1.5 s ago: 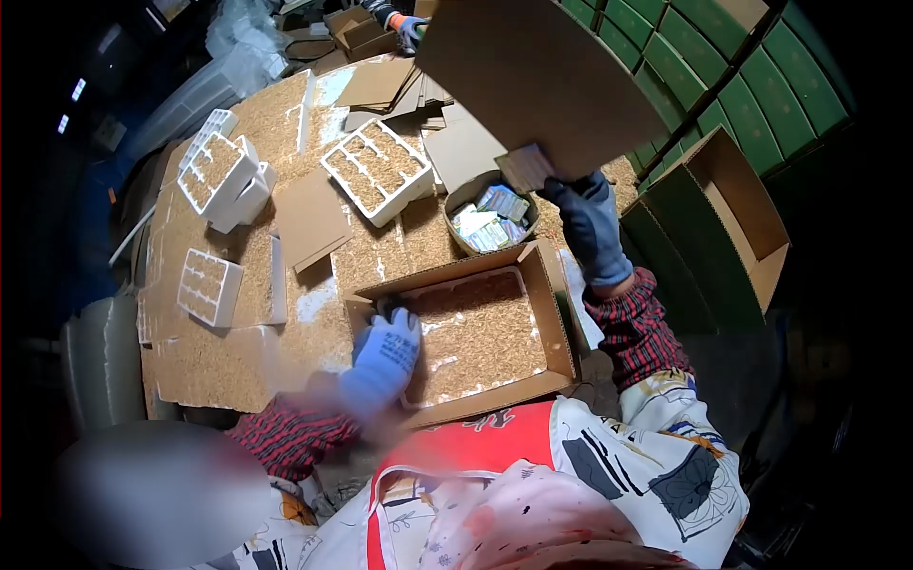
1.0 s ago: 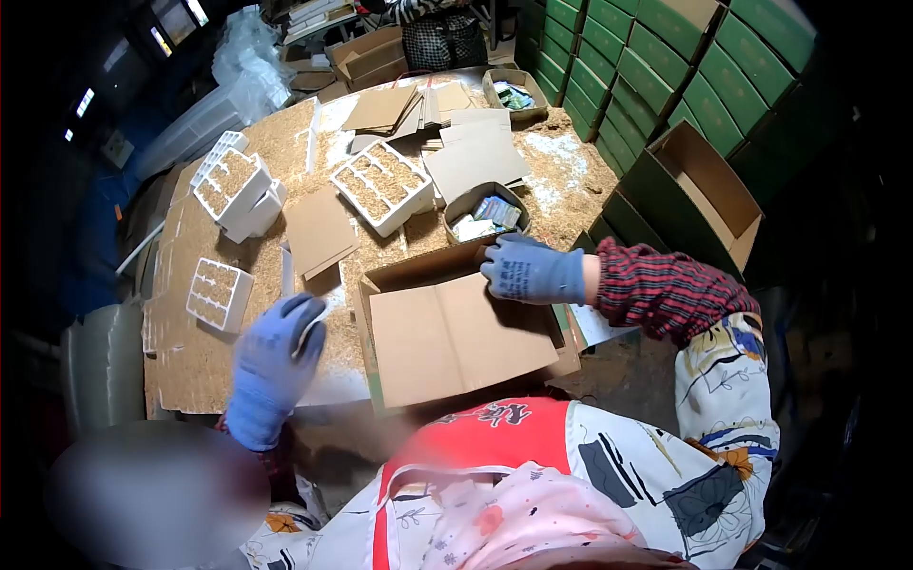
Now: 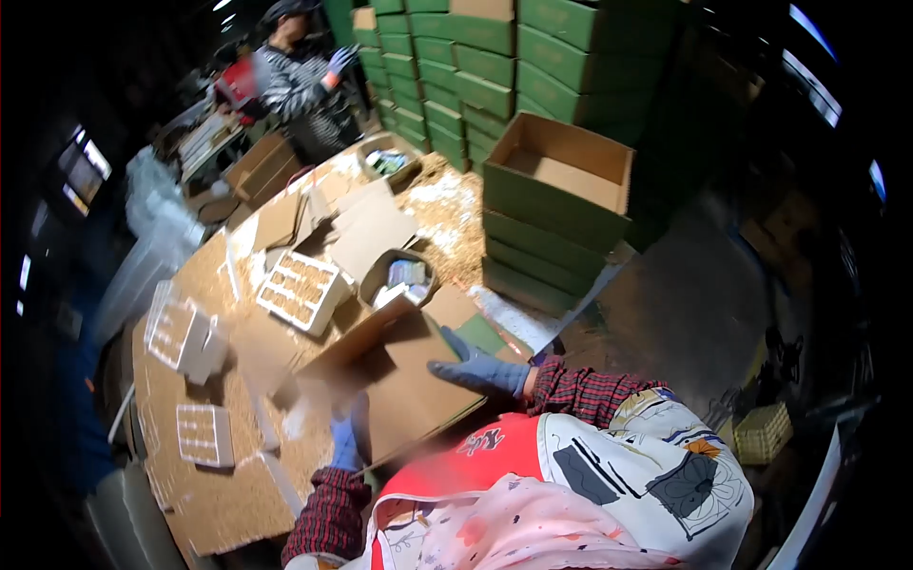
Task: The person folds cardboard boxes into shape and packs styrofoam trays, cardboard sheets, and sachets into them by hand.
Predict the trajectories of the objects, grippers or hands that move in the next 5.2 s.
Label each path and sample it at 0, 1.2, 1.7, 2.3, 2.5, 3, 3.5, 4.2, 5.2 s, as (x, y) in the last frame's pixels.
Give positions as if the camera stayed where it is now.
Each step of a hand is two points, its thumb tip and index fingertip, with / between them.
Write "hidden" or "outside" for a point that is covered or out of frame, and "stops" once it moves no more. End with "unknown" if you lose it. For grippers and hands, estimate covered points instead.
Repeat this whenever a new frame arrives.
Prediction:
green and brown cardboard box: (399, 385) (560, 141) stops
green and brown cardboard box: (478, 328) (415, 388) (383, 371) (397, 375) (371, 387) (383, 373) (361, 382) (443, 372) (416, 389)
white styrofoam tray of sawdust: (302, 291) (302, 291) (302, 291) (302, 291) (302, 291) (302, 291) (302, 291) (299, 292) (262, 336)
left hand: (365, 393)/(352, 389) (358, 417)/(315, 406) (278, 433)/(314, 418) (343, 430)/(332, 377) (320, 371)/(286, 349) (415, 380)/(413, 353) (266, 408)/(285, 365) (344, 286)/(358, 304) (235, 377)/(253, 360)
right hand: (433, 368)/(448, 328) (558, 338)/(553, 334) (450, 289)/(455, 269) (438, 311)/(445, 264) (429, 358)/(408, 307) (504, 401)/(447, 333) (435, 322)/(414, 298) (477, 319)/(479, 302) (411, 318)/(420, 305)

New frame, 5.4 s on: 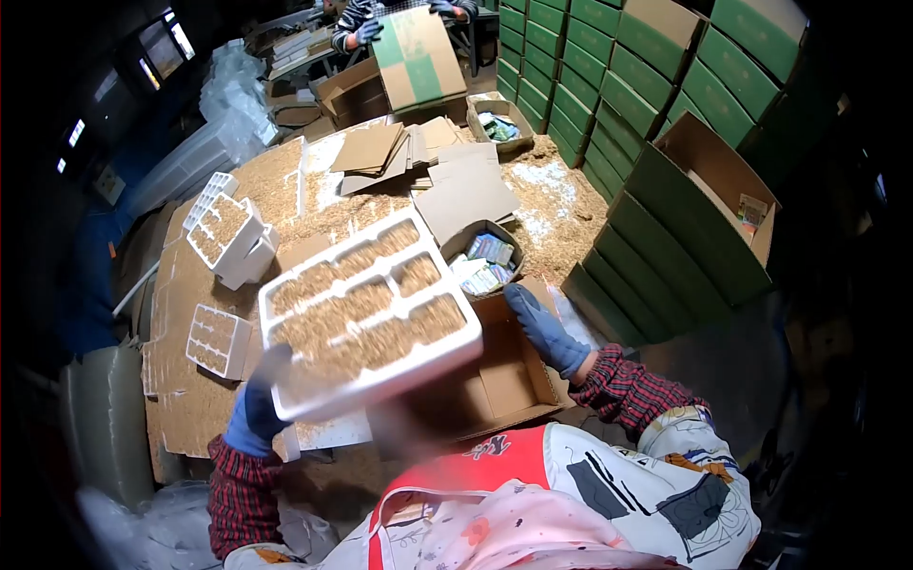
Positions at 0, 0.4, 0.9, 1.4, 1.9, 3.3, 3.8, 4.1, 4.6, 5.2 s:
green and brown cardboard box: (492, 370) (532, 376) (467, 377) (467, 377) (471, 374) (459, 364) (603, 285) (825, 191) (739, 155) (739, 155)
green and brown cardboard box: hidden hidden hidden hidden hidden hidden hidden (505, 369) (505, 369) (434, 385)
white styrofoam tray of sawdust: (368, 313) (428, 363) (468, 374) (462, 377) (462, 377) hidden hidden hidden hidden hidden
brown cardboard sheet: (302, 249) (302, 249) (302, 249) (302, 249) (317, 265) (457, 383) (584, 261) (785, 148) hidden hidden
small printed sachet: hidden hidden hidden (483, 244) (447, 367) hidden hidden hidden hidden hidden
left hand: (287, 367)/(296, 343) (355, 390)/(361, 380) (424, 405)/(393, 368) (314, 321)/(300, 307) (299, 295)/(300, 299) (388, 383)/(380, 359) (450, 260)/(469, 233) (644, 185)/(615, 124) (531, 307)/(501, 260) (378, 427)/(330, 420)
right hand: (508, 299)/(502, 294) (516, 294)/(499, 296) (481, 275)/(475, 259) (495, 244)/(492, 235) (532, 362)/(540, 326) (516, 358)/(525, 330) (737, 349)/(778, 299) (849, 319)/(855, 282) (760, 294)/(757, 273) (532, 343)/(516, 349)

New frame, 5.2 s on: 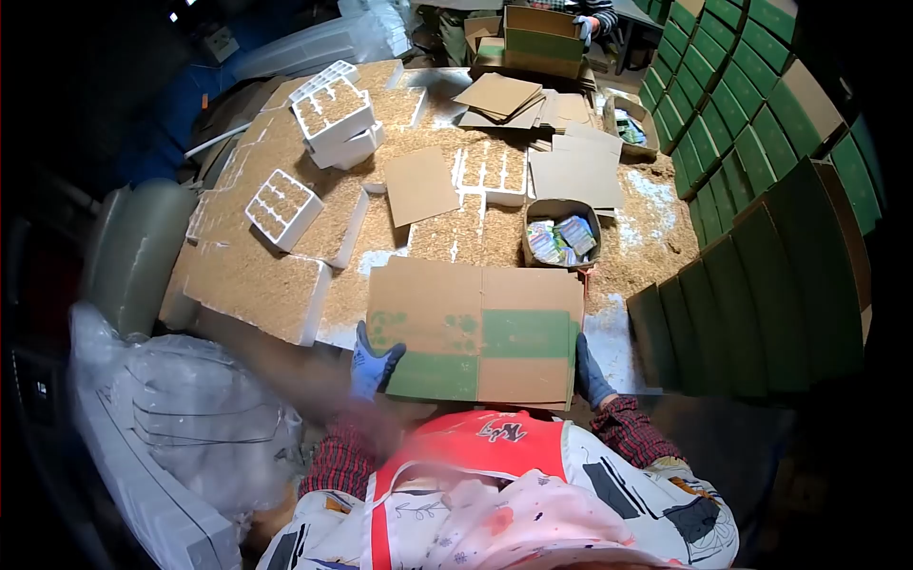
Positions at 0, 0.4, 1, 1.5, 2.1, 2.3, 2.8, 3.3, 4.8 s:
green and brown cardboard box: (478, 332) (454, 327) (402, 297) (381, 311) (400, 284) (414, 305) (463, 311) (470, 307) (473, 311)
white styrofoam tray of sawdust: (445, 235) (445, 235) (445, 235) hidden hidden hidden (441, 232) (442, 226) (473, 302)
left hand: (405, 347)/(362, 322) (391, 297)/(380, 285) (384, 341)/(427, 289) (426, 307)/(427, 266) (370, 325)/(389, 276) (399, 264)/(407, 252) (413, 233)/(409, 236) (417, 221)/(420, 222) (448, 295)/(458, 261)
right hand: (583, 337)/(564, 336) (552, 329)/(584, 325) (510, 217)/(555, 200) (502, 317)/(495, 287) (538, 310)/(536, 274) (520, 283)/(533, 238) (557, 300)/(563, 288) (557, 297)/(571, 283) (543, 243)/(536, 245)

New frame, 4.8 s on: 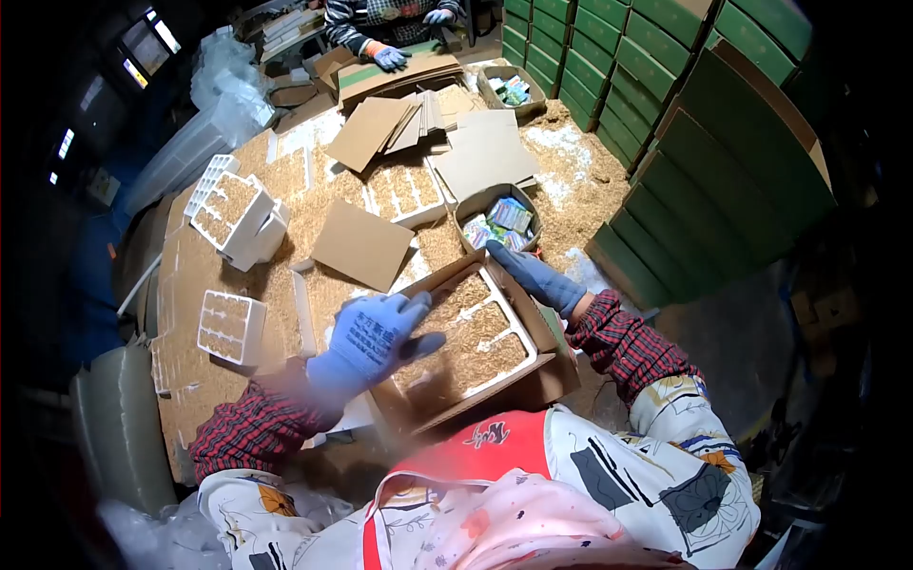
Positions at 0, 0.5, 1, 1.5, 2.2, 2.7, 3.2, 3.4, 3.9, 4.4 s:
green and brown cardboard box: (464, 346) (423, 315) (423, 315) (423, 315) (423, 315) (463, 312) hidden (804, 95) (752, 79) (752, 79)
green and brown cardboard box: hidden hidden hidden hidden hidden hidden (499, 325) (499, 325) (499, 325) (454, 328)
white styrofoam tray of sawdust: (459, 339) (438, 335) (397, 308) (397, 308) hidden hidden hidden hidden hidden hidden
brown cardboard sheet: (362, 245) (362, 245) (363, 246) (338, 203) (435, 310) (655, 211) hidden hidden hidden hidden
small printed sachet: hidden (493, 214) (501, 197) (452, 263) hidden hidden hidden hidden hidden hidden
left hand: (431, 342)/(424, 306) (494, 367)/(503, 325) (351, 261)/(343, 273) (317, 221)/(314, 211) (384, 299)/(382, 271) (405, 307)/(395, 284) (701, 80)/(655, 24) (715, 133)/(696, 83) (581, 203)/(574, 178) (386, 342)/(347, 348)
right hand: (490, 246)/(482, 249) (495, 211)/(503, 207) (519, 202)/(509, 184) (465, 303)/(455, 251) (545, 255)/(524, 252) (505, 309)/(519, 257) unknown

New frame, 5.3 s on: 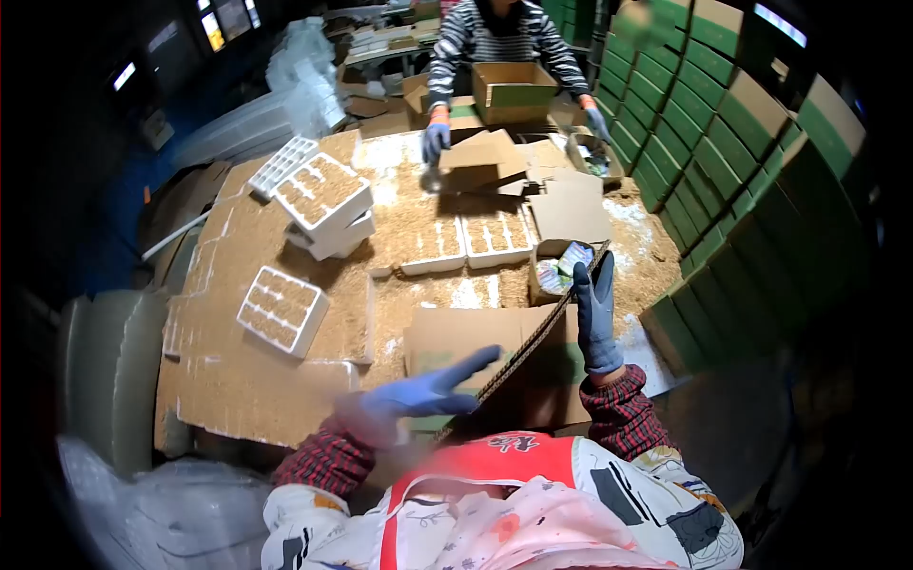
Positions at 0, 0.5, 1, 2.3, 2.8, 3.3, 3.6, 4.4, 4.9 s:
green and brown cardboard box: (528, 349) (509, 347) (528, 346) (516, 357) (507, 357) (552, 339) (555, 386) (502, 351) (491, 365)
white styrofoam tray of sawdust: (281, 309) (281, 309) (281, 309) (275, 305) (264, 328) (455, 343) (492, 336) (509, 357) (503, 367)
small printed sachet: hidden hidden hidden hidden hidden hidden hidden (568, 261) (591, 230)
left hand: (476, 401)/(496, 354) (443, 318)/(416, 292) (521, 341)/(529, 319) (289, 354)/(298, 318) (262, 343)/(279, 341) (367, 349)/(390, 341) (429, 325)/(437, 324) (472, 370)/(435, 343) (480, 392)/(452, 351)
right hand: (576, 270)/(608, 253) (559, 332)/(548, 312) (580, 332)/(580, 306) (557, 308)/(563, 297) (553, 306)/(559, 295) (552, 291)/(544, 281) (554, 298)/(541, 287) (575, 255)/(569, 253) (601, 223)/(604, 222)

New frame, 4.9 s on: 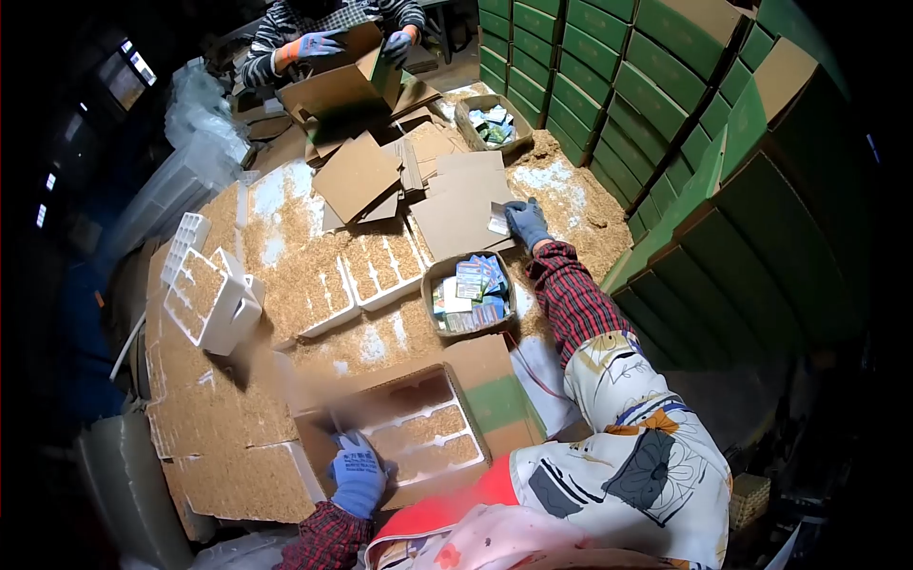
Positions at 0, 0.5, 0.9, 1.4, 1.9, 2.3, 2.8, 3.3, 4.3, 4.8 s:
green and brown cardboard box: (399, 435) (406, 432) (406, 432) (406, 432) (398, 434) (400, 430) (415, 404) hidden hidden hidden
brown cardboard sheet: (464, 211) (439, 188) (336, 266) (270, 343) stops
brown cardboard sheet: hidden hidden (547, 269) (547, 269) (548, 269) (546, 247) (546, 247) (546, 247) (555, 232) (552, 207)
brown cardboard sheet: hidden hidden hidden (278, 359) (396, 494) (396, 494) (395, 495) hidden hidden hidden
small printed sachet: (499, 219) (499, 203) (408, 233) (387, 432) hidden hidden hidden hidden hidden hidden
left hand: (393, 467)/(352, 435) (378, 423)/(353, 385) (285, 312)/(272, 298) (260, 384)/(256, 368) (366, 503)/(382, 494) (310, 455)/(299, 430) (345, 427)/(363, 409) unknown
right hand: (508, 210)/(513, 206) (511, 194)/(512, 185) (418, 245)/(415, 239) (474, 408)/(486, 370) (565, 306)/(562, 302) (485, 399)/(480, 374) (486, 486)/(501, 401) unknown

